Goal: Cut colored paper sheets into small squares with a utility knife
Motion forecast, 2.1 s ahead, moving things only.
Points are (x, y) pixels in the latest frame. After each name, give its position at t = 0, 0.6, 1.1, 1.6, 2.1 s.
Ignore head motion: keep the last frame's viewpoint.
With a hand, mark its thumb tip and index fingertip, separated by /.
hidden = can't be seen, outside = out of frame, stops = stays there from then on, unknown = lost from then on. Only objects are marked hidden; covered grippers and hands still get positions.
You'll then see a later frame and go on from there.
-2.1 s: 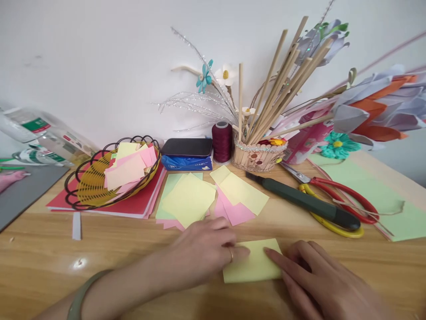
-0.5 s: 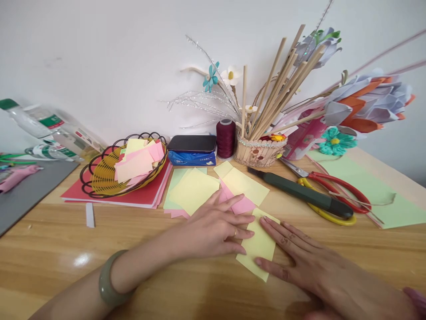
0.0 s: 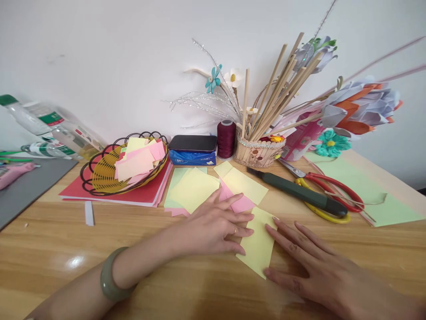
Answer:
left hand: (245, 256)/(252, 234) (248, 265)/(254, 235) (270, 300)/(273, 279) (261, 300)/(274, 286) (267, 319)/(275, 306)
right hand: outside/(263, 268) (285, 299)/(261, 274) outside/(289, 245) (299, 284)/(288, 229) (293, 248)/(287, 210)

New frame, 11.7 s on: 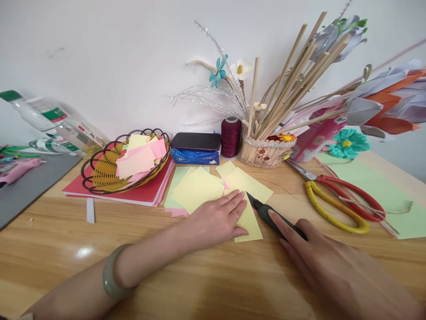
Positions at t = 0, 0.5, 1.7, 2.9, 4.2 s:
folded yellow paper sheet: (247, 221) (247, 221) (251, 246) (251, 190) (251, 190)
dark green utility knife: (280, 221) (277, 219) (295, 197) (295, 197) (289, 201)
yellow square paper sheet: (197, 188) (197, 188) (197, 188) (201, 186) (266, 256)
left hand: (247, 233)/(244, 200) (247, 234)/(245, 201) (249, 257)/(253, 242) (214, 197)/(208, 184) (246, 234)/(252, 212)
right hand: (313, 245)/(271, 210) (308, 243)/(269, 209) (302, 205)/(289, 180) (304, 209)/(287, 183) (287, 205)/(285, 226)

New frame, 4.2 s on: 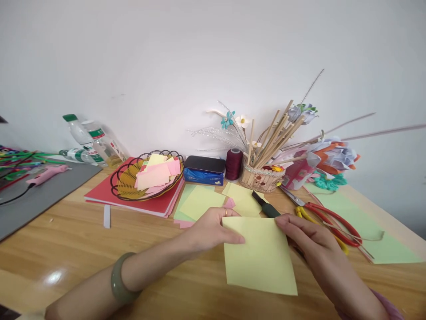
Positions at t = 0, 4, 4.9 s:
yellow square paper sheet: (259, 254) (243, 242) (241, 239)
left hand: (245, 243)/(250, 225) (226, 243)/(227, 252) (225, 240)/(231, 243)
right hand: (275, 218)/(275, 238) (262, 258)/(260, 246) unknown

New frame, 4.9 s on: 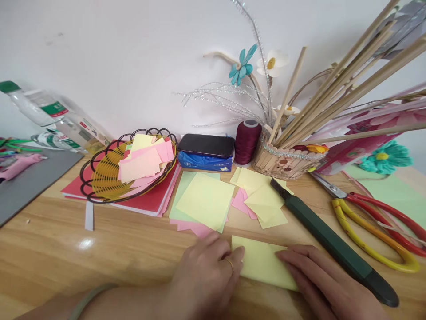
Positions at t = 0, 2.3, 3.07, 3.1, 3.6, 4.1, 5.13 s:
yellow square paper sheet: (264, 262) (264, 261) (266, 262) (266, 262) (268, 264) (268, 263) (281, 261)
left hand: (238, 255)/(245, 254) (236, 247)/(239, 245) (234, 247)/(241, 247) (234, 247)/(241, 247) (235, 250)/(241, 249) (232, 261)/(241, 256) (257, 262)/(241, 264)

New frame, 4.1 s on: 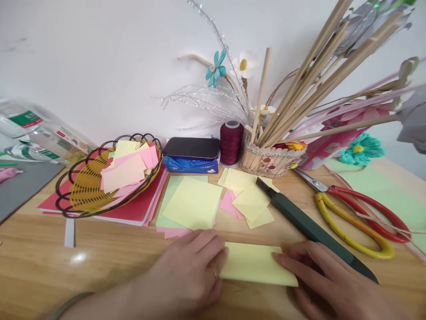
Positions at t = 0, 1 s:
yellow square paper sheet: (256, 263) (265, 260)
left hand: (219, 265)/(228, 258) (241, 265)/(226, 268)
right hand: (296, 278)/(273, 257) (285, 280)/(299, 293)

